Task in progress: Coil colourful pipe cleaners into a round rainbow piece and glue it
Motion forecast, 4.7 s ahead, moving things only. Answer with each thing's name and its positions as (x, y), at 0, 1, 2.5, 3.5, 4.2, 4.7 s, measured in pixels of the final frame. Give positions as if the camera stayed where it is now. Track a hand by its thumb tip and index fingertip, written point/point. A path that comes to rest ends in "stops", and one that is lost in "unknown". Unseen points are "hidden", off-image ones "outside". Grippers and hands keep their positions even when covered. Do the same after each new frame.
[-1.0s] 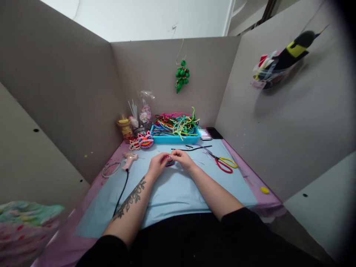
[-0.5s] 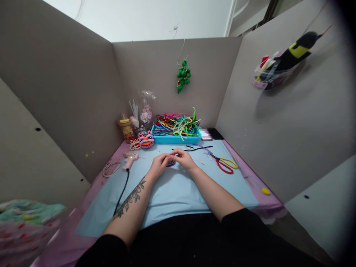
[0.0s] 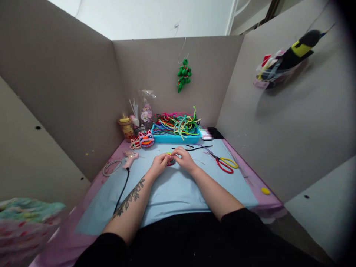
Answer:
left hand: (170, 156)/(171, 162) (169, 159)/(170, 158) (170, 158)/(172, 160) (167, 157)/(168, 155) stops

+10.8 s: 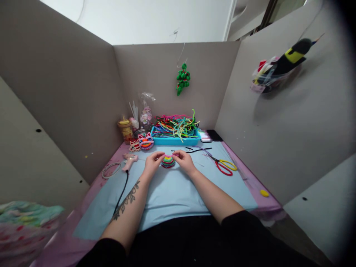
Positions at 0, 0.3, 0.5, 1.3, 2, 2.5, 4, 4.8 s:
left hand: (165, 156)/(164, 154) (167, 158)/(167, 157) (168, 159)/(169, 157) (170, 161)/(170, 163) (162, 154)/(160, 153) (165, 158)/(166, 153) (164, 161)/(165, 161) (164, 161)/(164, 160)
right hand: (173, 156)/(172, 155) (169, 159)/(168, 156) (169, 159)/(168, 160) (170, 161)/(168, 162) (174, 156)/(172, 154) (173, 157)/(172, 157) (171, 161)/(167, 162) (172, 163)/(167, 162)

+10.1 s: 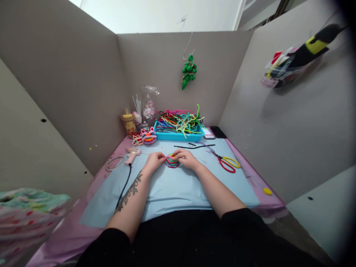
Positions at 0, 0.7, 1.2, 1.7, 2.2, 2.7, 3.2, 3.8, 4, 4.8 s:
pink hot glue gun: (132, 155) (132, 155) (132, 155) (132, 155) (132, 155) (131, 153) (130, 150) (186, 144) (192, 150) (189, 158)
short pink pipe cleaner: (167, 157) (167, 157) (167, 157) (168, 157) (170, 156) hidden hidden (163, 147) (166, 147) (167, 153)
left hand: (166, 158)/(165, 159) (167, 159)/(166, 159) (166, 159)/(166, 159) (168, 158)/(168, 158) (170, 158)/(172, 156) (142, 150)/(136, 147) (134, 153)/(127, 158) (163, 149)/(165, 147) (165, 148)/(166, 148) (166, 154)/(167, 155)
right hand: (180, 159)/(172, 160) (180, 159)/(173, 160) (180, 159)/(173, 160) (180, 159)/(173, 160) (181, 158)/(173, 159) (182, 154)/(176, 154) (179, 155)/(175, 156) (182, 147)/(179, 148) (187, 153)/(185, 155) (186, 163)/(190, 168)

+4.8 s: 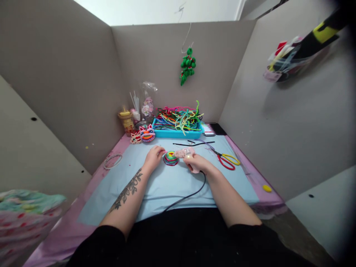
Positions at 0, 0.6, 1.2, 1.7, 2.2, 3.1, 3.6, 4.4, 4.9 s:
pink hot glue gun: (187, 156) (187, 155) (187, 153) (188, 153) (188, 151) (139, 155) stops
short pink pipe cleaner: (165, 151) (165, 152) (166, 153) (165, 152) (160, 147) (137, 137) (164, 145) (171, 153) hidden
left hand: (164, 152)/(166, 153) (166, 152)/(166, 153) (167, 153)/(167, 154) (165, 153)/(166, 154) (159, 147)/(159, 148) (136, 137)/(136, 137) (164, 145)/(164, 147) (170, 152)/(172, 154) (170, 152)/(172, 154)
right hand: (184, 161)/(188, 165) (183, 161)/(188, 166) (183, 160)/(186, 165) (185, 160)/(189, 165) (185, 157)/(188, 161) (136, 158)/(140, 160) unknown

